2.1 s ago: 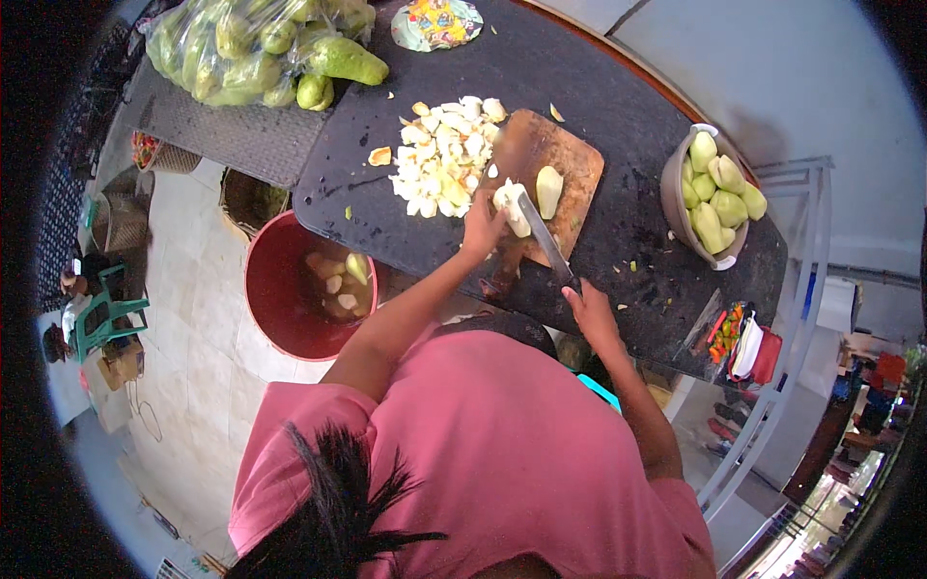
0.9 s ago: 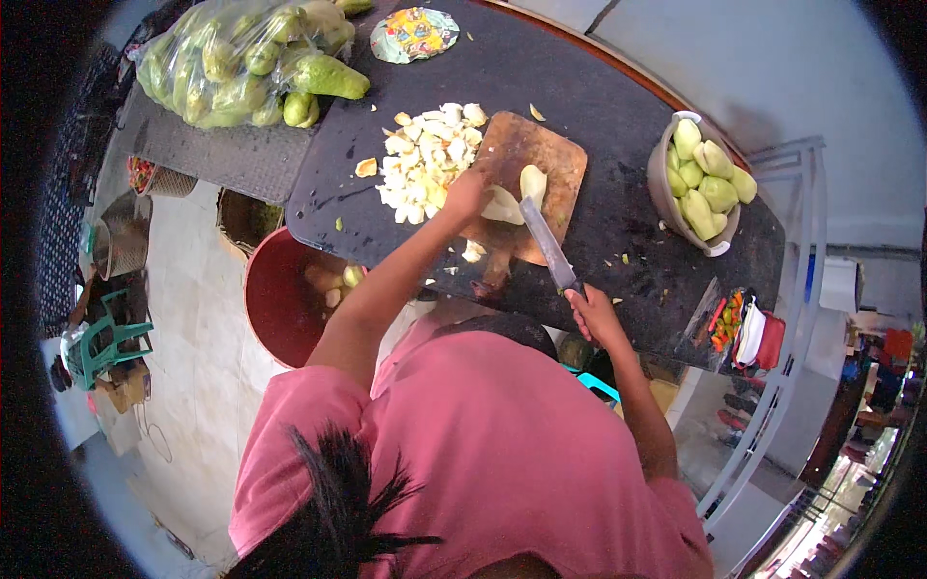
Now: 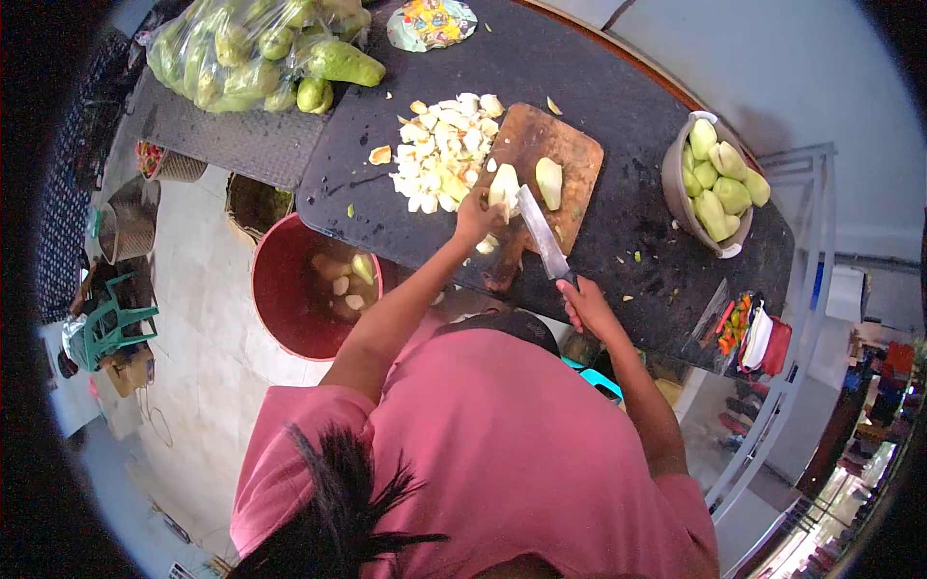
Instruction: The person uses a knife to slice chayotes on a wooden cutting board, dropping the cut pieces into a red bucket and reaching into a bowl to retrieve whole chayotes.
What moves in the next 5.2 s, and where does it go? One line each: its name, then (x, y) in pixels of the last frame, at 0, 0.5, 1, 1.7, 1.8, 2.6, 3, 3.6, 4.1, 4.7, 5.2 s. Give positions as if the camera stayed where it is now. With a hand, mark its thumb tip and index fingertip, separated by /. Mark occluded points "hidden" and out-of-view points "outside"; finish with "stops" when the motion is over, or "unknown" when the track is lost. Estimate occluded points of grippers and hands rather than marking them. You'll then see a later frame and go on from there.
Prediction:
left hand: (502, 204)/(497, 196) (500, 205)/(492, 199) (500, 199)/(493, 198) (503, 200)/(493, 199) (505, 199)/(496, 197) (498, 200)/(485, 179) stops
right hand: (561, 284)/(567, 295) (564, 296)/(572, 295) (568, 284)/(582, 281) (570, 289)/(578, 290) (568, 288)/(576, 286) (561, 284)/(568, 299) (562, 281)/(573, 278) (558, 272)/(570, 272) (558, 272)/(567, 276) (553, 273)/(563, 287) (549, 275)/(558, 286)

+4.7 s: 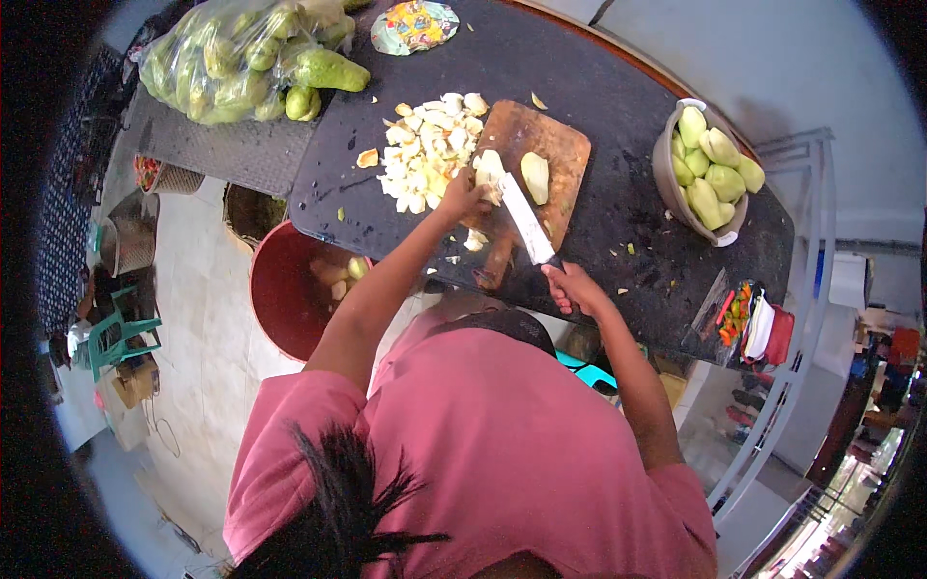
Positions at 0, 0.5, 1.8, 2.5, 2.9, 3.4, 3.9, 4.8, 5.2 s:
black-handled kitchen knife: (530, 227) (528, 229) (527, 228) (521, 219) (519, 218) (549, 230) (533, 213) (503, 204) (503, 205)
peeled chayote half: (490, 174) (491, 175) (493, 174) (495, 173) (489, 171) (498, 181) (482, 192) stops
left hand: (484, 187)/(476, 175) (484, 190)/(477, 174) (490, 185)/(482, 178) (490, 185)/(484, 179) (486, 183)/(479, 180) (483, 175)/(501, 154) (484, 202)/(465, 190) (491, 205)/(471, 177) (491, 207)/(469, 181)
right hand: (543, 269)/(555, 282) (540, 270)/(550, 281) (540, 272)/(547, 279) (527, 261)/(537, 278) (530, 260)/(537, 276) (558, 272)/(565, 274) (546, 260)/(552, 260) (521, 245)/(535, 243) (522, 248)/(537, 241)

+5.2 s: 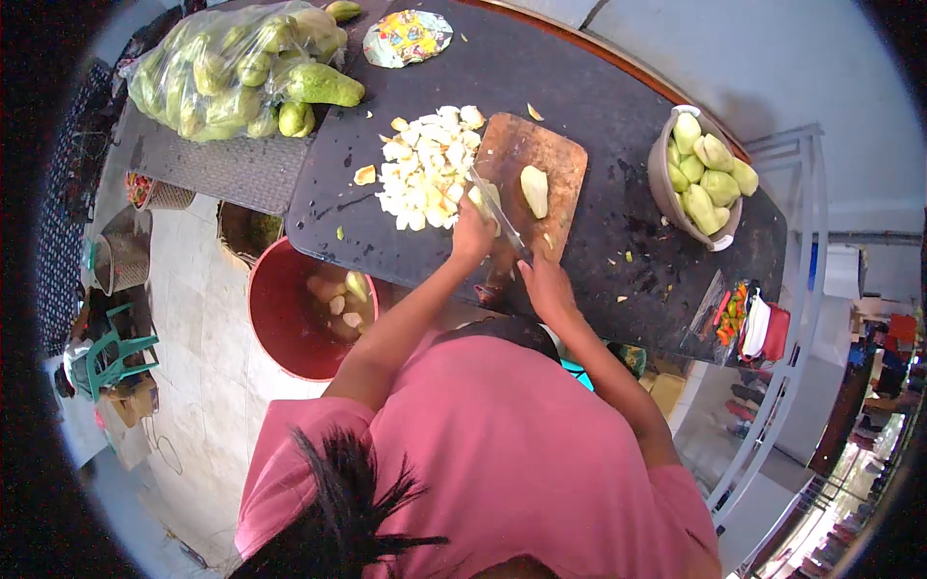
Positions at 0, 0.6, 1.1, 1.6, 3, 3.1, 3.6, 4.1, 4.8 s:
black-handled kitchen knife: (503, 220) (511, 225) (505, 217) (512, 217) (536, 197) (536, 196) (529, 189) (520, 199) (518, 176)
peeled chayote half: (485, 203) (496, 207) (496, 207) (504, 209) (506, 181) (506, 180) (506, 180) (502, 181) (500, 174)
left hand: (489, 221)/(466, 196) (501, 224)/(479, 202) (501, 224)/(480, 203) (509, 229)/(492, 212) (503, 187)/(487, 164) (502, 188)/(483, 164) (503, 185)/(488, 158) (502, 185)/(488, 160) (500, 183)/(495, 157)
right hand: (524, 263)/(538, 254) (535, 273)/(548, 273) (525, 255)/(536, 241) (533, 258)/(547, 247) (543, 243)/(547, 256) (543, 243)/(547, 256) (532, 230)/(536, 245) (524, 240)/(531, 250) (527, 214)/(526, 230)

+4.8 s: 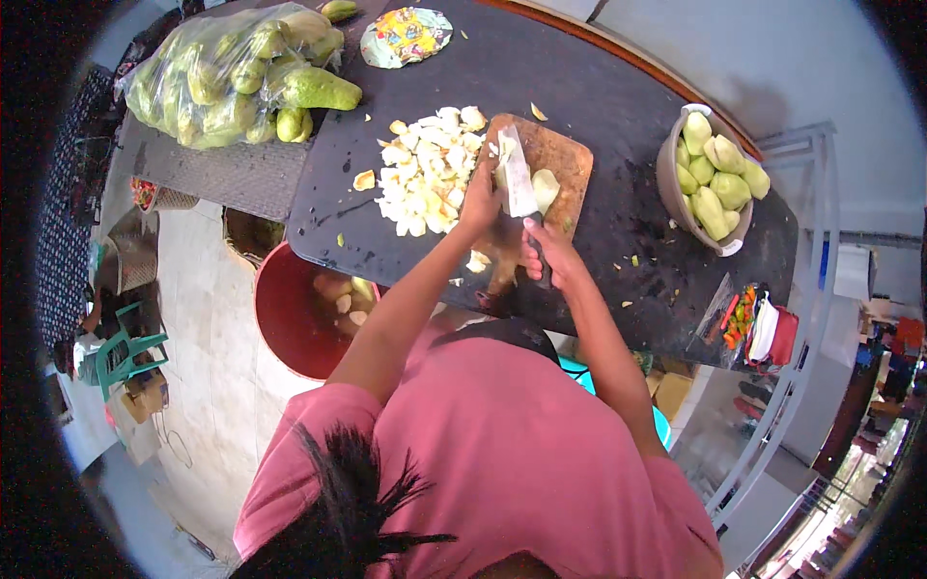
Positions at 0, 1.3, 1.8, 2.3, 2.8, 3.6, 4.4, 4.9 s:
black-handled kitchen knife: (519, 181) (524, 233) (521, 234) (513, 235) (559, 186) (573, 237) (569, 231) (574, 226)
peeled chayote half: (501, 177) (491, 202) (489, 203) (484, 195) (496, 197) (341, 283) hidden hidden
left hand: (501, 186)/(496, 159) (490, 204)/(475, 193) (489, 199)/(475, 195) (488, 200)/(474, 192) (493, 200)/(478, 190) (342, 276)/(338, 269) (351, 234)/(344, 223) (528, 183)/(532, 152)
right hand: (528, 220)/(527, 236) (539, 282)/(543, 283) (535, 281)/(541, 288) (520, 278)/(527, 292) (558, 247)/(560, 253) (575, 277)/(580, 286) (572, 267)/(577, 279) (589, 265)/(594, 272)

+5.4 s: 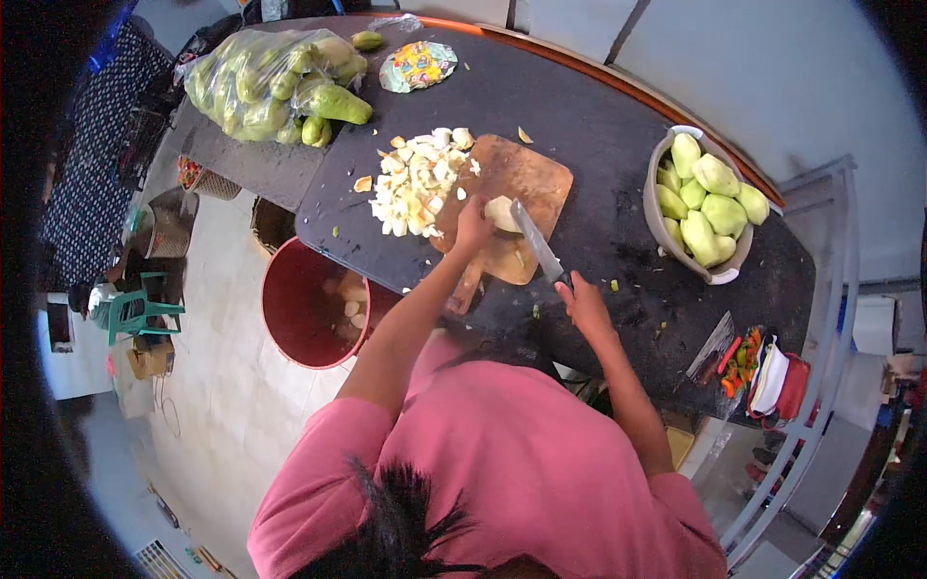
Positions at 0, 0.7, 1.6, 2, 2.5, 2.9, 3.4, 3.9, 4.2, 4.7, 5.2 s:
black-handled kitchen knife: (540, 246) (536, 240) (535, 243) (529, 248) (522, 248) (515, 248) (514, 247) (504, 243) (488, 205) (547, 246) (542, 256)
peeled chayote half: (501, 214) (500, 213) (503, 213) (509, 213) (509, 213) (507, 209) (508, 211) (507, 208) (521, 219) (515, 212) (445, 229)
left hand: (491, 218)/(488, 201) (495, 216)/(491, 205) (494, 217)/(491, 208) (499, 218)/(496, 207) (495, 220)/(492, 208) (495, 222)/(492, 213) (496, 224)/(492, 214) (496, 219)/(491, 208) (493, 222)/(489, 212) (509, 215)/(494, 199) (431, 232)/(425, 219)
right hand: (559, 284)/(571, 282) (554, 278)/(561, 284) (550, 279)/(558, 292) (546, 284)/(553, 299) (534, 282)/(538, 300) (523, 281)/(528, 299) (522, 283)/(531, 298) (514, 271)/(512, 291) (500, 235)/(495, 258) (552, 288)/(556, 303) (543, 295)/(548, 311)

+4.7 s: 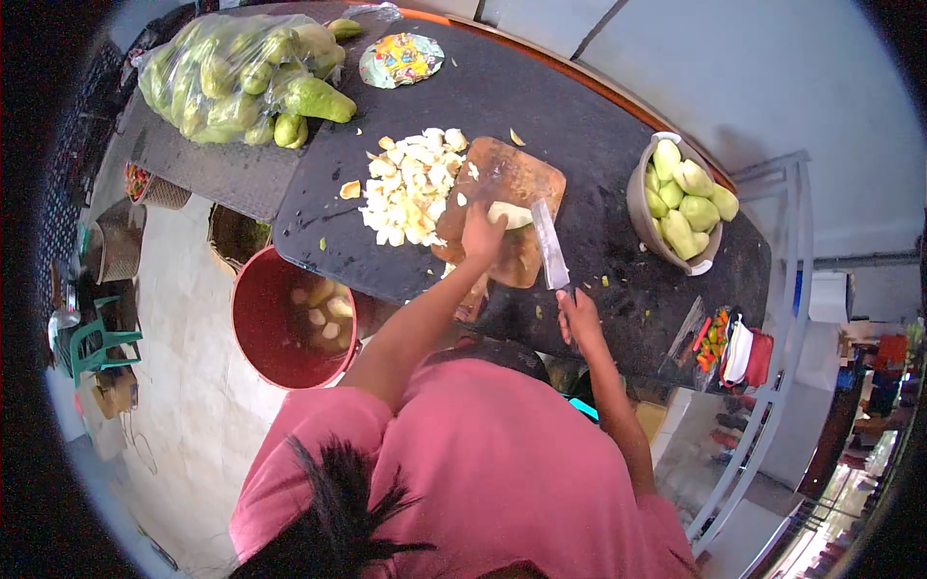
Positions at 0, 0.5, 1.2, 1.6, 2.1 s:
black-handled kitchen knife: (552, 250) (544, 259) (527, 263) (545, 271) (593, 290)
peeled chayote half: (510, 216) (444, 237) (291, 338) hidden hidden
left hand: (503, 219)/(488, 202) (430, 241)/(419, 227) (284, 328)/(271, 330) (329, 233)/(323, 227) (594, 222)/(605, 206)
right hand: (560, 291)/(563, 305) (549, 297)/(553, 312) (534, 303)/(538, 312) (553, 312)/(558, 314) (594, 331)/(594, 327)

